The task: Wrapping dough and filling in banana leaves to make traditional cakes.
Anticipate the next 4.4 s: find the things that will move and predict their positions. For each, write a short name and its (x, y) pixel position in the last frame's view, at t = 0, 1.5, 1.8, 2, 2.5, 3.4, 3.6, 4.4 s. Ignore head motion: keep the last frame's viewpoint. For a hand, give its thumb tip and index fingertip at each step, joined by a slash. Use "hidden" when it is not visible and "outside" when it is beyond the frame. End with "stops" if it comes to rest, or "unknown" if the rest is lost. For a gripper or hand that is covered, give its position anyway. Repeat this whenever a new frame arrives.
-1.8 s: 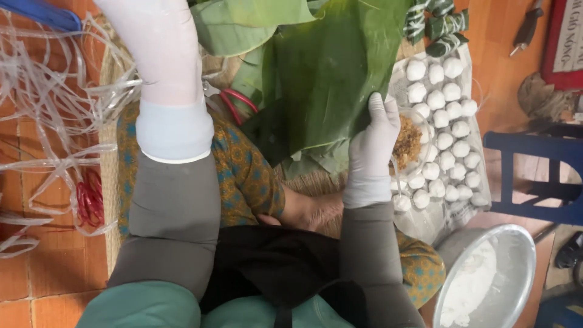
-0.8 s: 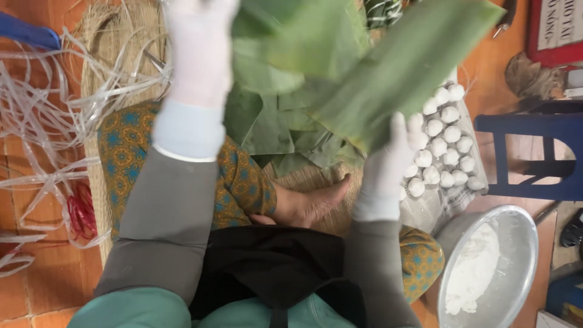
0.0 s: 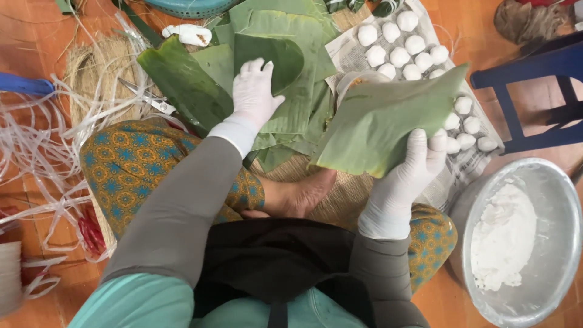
light green rectangular banana leaf: (387, 123) (277, 74) (283, 89) stops
broad green banana leaf: (269, 62) (231, 58) (298, 84) stops
white dough ball: (388, 168) (388, 168) (388, 168) (388, 168) (390, 159) (342, 173) (366, 166) (398, 178)
left hand: (277, 91)/(264, 57) (222, 77)/(224, 72) (195, 80)/(176, 68) (189, 66)/(159, 46) (231, 83)/(223, 48) (323, 154)/(327, 153) (339, 149)/(344, 143) (371, 174)/(378, 161)
right hand: (415, 133)/(422, 113) (301, 97)/(305, 98) (373, 102)/(376, 98) (393, 148)/(398, 142) (381, 154)/(384, 148) (423, 251)/(425, 251) (427, 245)/(431, 241) (409, 251)/(406, 246)

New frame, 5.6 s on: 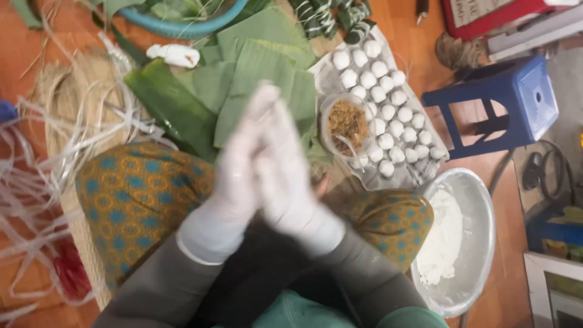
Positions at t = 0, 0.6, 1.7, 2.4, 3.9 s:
white dough ball: hidden (375, 145) (329, 151) (321, 154) (299, 160)
left hand: (262, 131)/(278, 99) (300, 126)/(319, 108) (302, 145)/(304, 129) (304, 149)/(304, 123) (290, 157)/(300, 134)
right hand: (261, 151)/(265, 98) (318, 103)/(346, 67) (311, 147)/(309, 135) (310, 150)/(316, 117) (303, 154)/(302, 131)

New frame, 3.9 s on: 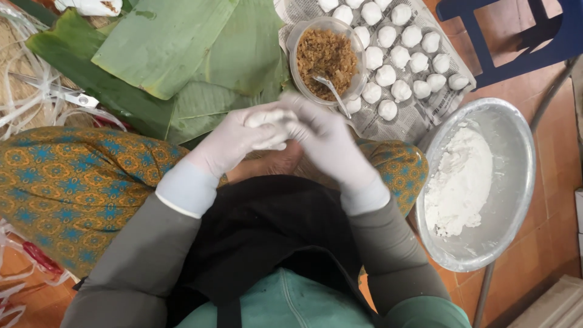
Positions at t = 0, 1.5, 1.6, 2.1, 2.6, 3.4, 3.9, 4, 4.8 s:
white dough ball: (271, 123) (255, 108) (258, 106) (285, 91) (324, 89) (329, 80) (326, 74) (324, 75) (313, 65)
metal spoon: (332, 93) (311, 81) (311, 81) (329, 90) (365, 87) (363, 80) (378, 79) (369, 88) (332, 96)
left hand: (275, 128)/(287, 104) (254, 103)/(259, 88) (256, 101)/(262, 87) (280, 80)/(288, 69) (322, 52)/(335, 66) (329, 52)/(341, 60) (330, 68)/(335, 59) (330, 62)/(337, 56) (314, 45)/(320, 40)
right hand: (288, 124)/(286, 99) (318, 94)/(316, 83) (319, 94)/(317, 83) (333, 101)/(331, 87) (371, 97)/(366, 84) (379, 95)/(375, 80) (390, 92)/(387, 77) (378, 98)/(373, 84) (346, 103)/(339, 96)

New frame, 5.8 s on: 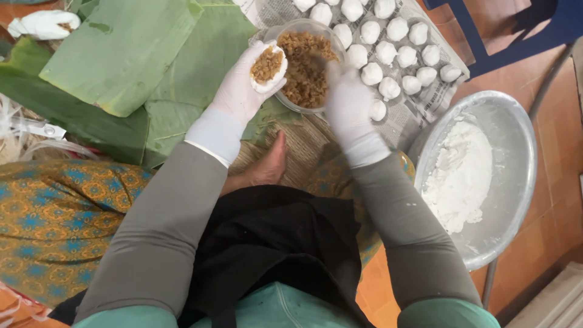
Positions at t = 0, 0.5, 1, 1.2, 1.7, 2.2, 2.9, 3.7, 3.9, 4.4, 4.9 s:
white dough ball: (268, 68) (268, 67) (269, 69) (269, 71) (305, 77) (329, 94) (281, 78) (297, 82) (299, 83) (299, 85) (302, 88)
metal spoon: (326, 64) (322, 61) (326, 63) (312, 71) hidden hidden (346, 68) (343, 71) (336, 82) (348, 107) (348, 107)
left hand: (257, 45)/(269, 43) (258, 45)/(270, 45) (258, 48)/(272, 50) (257, 48)/(272, 48) (283, 46)/(315, 48) (296, 61)/(345, 57) (263, 56)/(285, 57) (293, 66)/(304, 60) (293, 69)/(303, 62) (279, 63)/(302, 60) (278, 69)/(303, 61)
right hand: (335, 87)/(334, 68) (342, 84)/(333, 64) (341, 81)/(332, 64) (336, 88)/(329, 74) (336, 88)/(331, 82) (347, 80)/(343, 72) (359, 87)/(352, 74) (362, 82)/(354, 69) (335, 88)/(335, 71) (302, 87)/(307, 78) (299, 87)/(310, 79)

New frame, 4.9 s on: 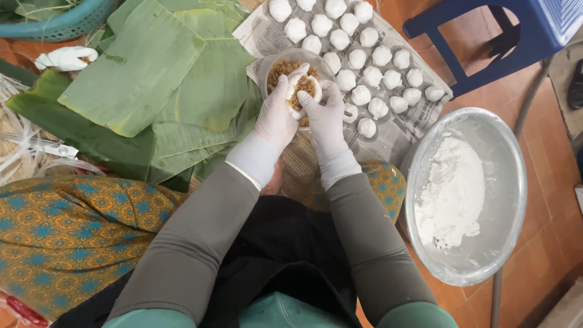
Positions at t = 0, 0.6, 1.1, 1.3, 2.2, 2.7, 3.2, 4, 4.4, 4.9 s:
light green rectangular banana leaf: (132, 69) (132, 69) (132, 69) (132, 69) (132, 69) (132, 69) (132, 69) (132, 69) (132, 69) (139, 43)
white dough ball: (303, 93) (303, 97) (303, 97) (303, 96) (308, 78) (306, 70) (312, 74) (297, 66) (177, 38) (100, 67)
left hand: (280, 75)/(304, 67) (282, 76)/(308, 68) (290, 77)/(306, 68) (297, 77)/(309, 70) (297, 64)/(307, 53) (300, 65)/(303, 49) (295, 50)/(310, 40) (302, 55)/(302, 58) outside (41, 29)/(78, 17)
right hand: (301, 93)/(311, 84) (312, 84)/(316, 82) (312, 88)/(315, 85) (311, 86)/(315, 85) (300, 91)/(312, 74) (300, 90)/(310, 75) (316, 85)/(325, 63) (303, 93)/(304, 86) (202, 96)/(200, 71) (164, 85)/(169, 76)

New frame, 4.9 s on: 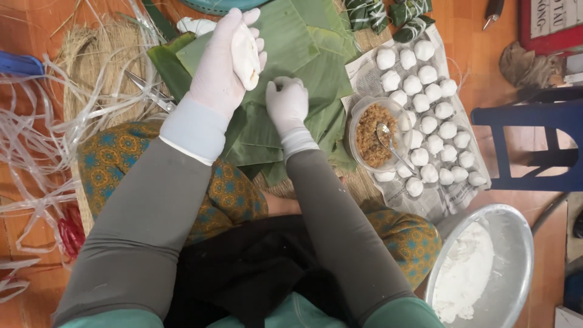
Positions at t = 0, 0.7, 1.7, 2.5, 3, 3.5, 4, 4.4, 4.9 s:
light green rectangular banana leaf: (271, 44) (271, 56) (289, 75) (306, 98) (306, 92) (310, 85) (300, 100) (300, 101) (313, 93)
broad green banana leaf: (319, 84) (319, 84) (319, 84) (256, 68) (256, 67) (259, 67) (265, 66) (261, 74) (303, 83)
white dough ball: (244, 56) (241, 51) (240, 53) (293, 87) (293, 88) (309, 90) (304, 105) stops
left hand: (230, 16)/(255, 14) (224, 11)/(249, 10) (222, 14)/(248, 11) (300, 96)/(289, 66) (302, 102)/(288, 68) (302, 99)/(309, 77) (268, 74)/(243, 64) (277, 89)/(255, 79) (308, 99)/(294, 84)
right hand: (271, 85)/(277, 78) (272, 102)/(263, 86) (303, 116)/(295, 100) (327, 114)/(343, 101) (314, 96)/(331, 90) (309, 97)/(319, 88) (314, 105)/(321, 100) stops

